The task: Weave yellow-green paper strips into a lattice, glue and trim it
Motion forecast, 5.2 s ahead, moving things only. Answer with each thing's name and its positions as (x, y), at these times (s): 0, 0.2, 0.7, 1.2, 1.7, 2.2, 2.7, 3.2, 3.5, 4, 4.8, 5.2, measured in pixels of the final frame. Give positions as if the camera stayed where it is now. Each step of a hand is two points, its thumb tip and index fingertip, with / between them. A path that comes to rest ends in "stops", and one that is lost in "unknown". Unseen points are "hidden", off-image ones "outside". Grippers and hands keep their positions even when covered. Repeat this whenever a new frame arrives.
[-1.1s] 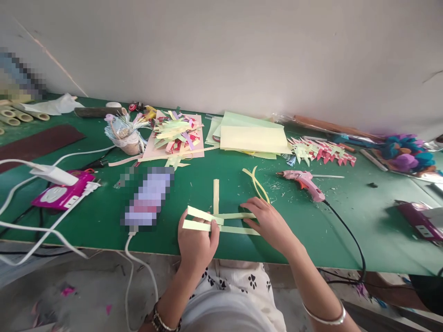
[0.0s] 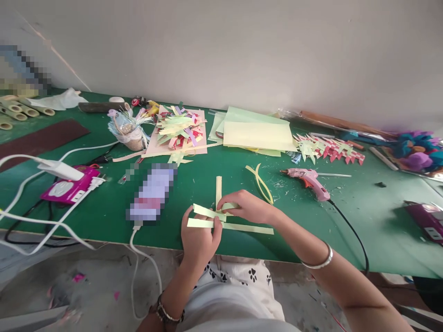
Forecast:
folded yellow paper strip: (262, 184) (262, 184) (262, 184) (262, 184) (262, 184) (262, 184) (265, 180) (275, 179) (250, 195) (232, 208) (224, 212) (224, 212)
left hand: (216, 217)/(218, 217) (216, 216)/(217, 216) (218, 215)/(218, 216) (219, 212)/(215, 216) (219, 210)/(214, 224) (220, 207)/(210, 233) (219, 206)/(207, 228) (219, 206)/(206, 227) (218, 206)/(209, 228) (217, 206)/(209, 228) (217, 206)/(211, 223) (216, 206)/(209, 226)
right hand: (226, 210)/(218, 213) (221, 212)/(217, 213) (221, 213)/(216, 215) (223, 210)/(217, 209) (227, 207)/(217, 202) (277, 192)/(273, 186) (267, 199)/(263, 195) (274, 198)/(276, 174) (254, 213)/(258, 187) (241, 228)/(236, 218) (209, 183)/(195, 174) (196, 167)/(177, 161)

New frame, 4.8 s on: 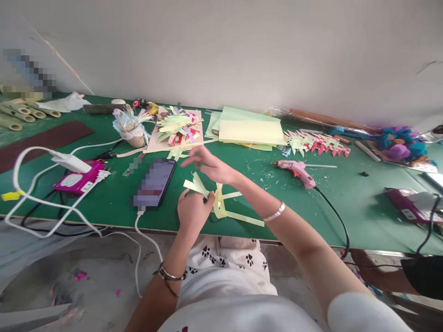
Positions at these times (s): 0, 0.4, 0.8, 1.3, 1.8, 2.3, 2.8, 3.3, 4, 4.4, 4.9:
woven yellow-green paper strips: (214, 200) (212, 199) (213, 199) (216, 200) (220, 200) (222, 199) (226, 195) (230, 202) (230, 200) stops
folded yellow paper strip: (219, 200) (219, 200) (219, 200) (226, 201) (225, 208) (228, 201) (229, 202) (228, 205) (227, 201) (234, 200) (236, 201)
left hand: (212, 192)/(207, 209) (211, 192)/(205, 211) (212, 192)/(206, 211) (213, 192)/(207, 209) (215, 191)/(209, 208) (220, 188)/(216, 205) (232, 194)/(225, 197) (229, 205)/(232, 201) (227, 204)/(232, 202) (228, 203)/(230, 204) (230, 201)/(230, 205)
right hand: (205, 170)/(191, 161) (193, 158)/(176, 152) (224, 215)/(226, 204) (227, 221)/(222, 224) (226, 228)/(215, 222) (232, 218)/(221, 220) (232, 221)/(223, 223) (234, 220)/(225, 222) (235, 219)/(231, 221) (236, 217)/(235, 221) (238, 217)/(237, 221)

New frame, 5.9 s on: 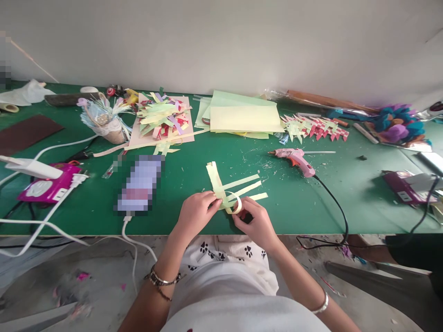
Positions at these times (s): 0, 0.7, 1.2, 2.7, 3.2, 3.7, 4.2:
folded yellow paper strip: (234, 199) (231, 194) (234, 191) (227, 187) (226, 185) (226, 183) (224, 181)
left hand: (220, 200)/(218, 206) (218, 207)/(216, 209) (217, 206)/(215, 211) (222, 204)/(228, 205) (220, 204)/(221, 182) (220, 202)/(221, 187) (219, 203)/(222, 189)
right hand: (237, 215)/(237, 219) (234, 214)/(230, 214) (232, 205)/(231, 209) (246, 190)/(235, 189) (237, 209)/(236, 189) (229, 207)/(227, 191) (228, 205)/(226, 189)

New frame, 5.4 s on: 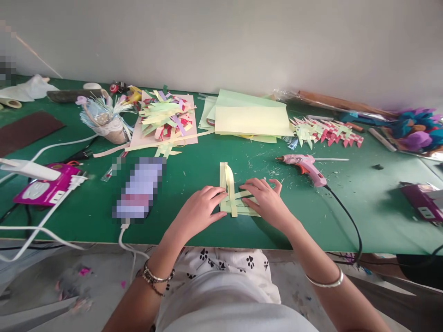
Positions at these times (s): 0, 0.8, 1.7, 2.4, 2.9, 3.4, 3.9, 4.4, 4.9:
left hand: (226, 212)/(230, 197) (222, 213)/(223, 200) (221, 208)/(225, 204) (185, 193)/(194, 187) (168, 187)/(173, 177) (225, 210)/(226, 202) (223, 210)/(224, 203) stops
right hand: (246, 195)/(241, 190) (249, 206)/(243, 202) (236, 218)/(234, 210) (233, 213)/(233, 209) (233, 214)/(232, 210) (233, 212)/(232, 208) (238, 208)/(235, 212) (235, 213)/(232, 212) (234, 214)/(232, 212)

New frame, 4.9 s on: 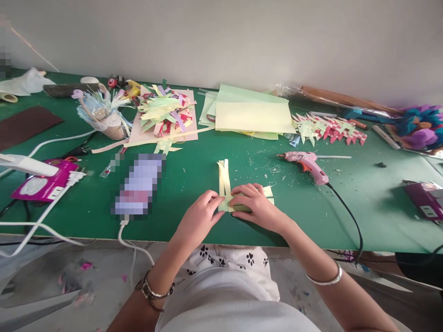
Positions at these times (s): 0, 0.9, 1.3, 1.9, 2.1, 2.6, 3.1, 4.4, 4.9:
right hand: (234, 211)/(232, 209) (236, 210)/(232, 204) (234, 206)/(232, 204) (234, 204)/(232, 200) (234, 206)/(232, 200) (233, 209)/(230, 201) (233, 210)/(229, 200) (225, 176)/(226, 166) (230, 168)/(225, 162)

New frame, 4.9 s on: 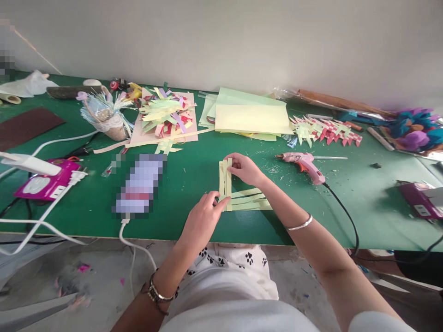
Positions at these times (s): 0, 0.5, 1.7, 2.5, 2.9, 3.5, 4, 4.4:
right hand: (229, 168)/(225, 162) (229, 171)/(224, 166) (234, 209)/(228, 197) (235, 208)/(231, 202) (233, 209)/(230, 200) (235, 208)/(227, 201) (235, 209)/(227, 201) (234, 170)/(220, 170)

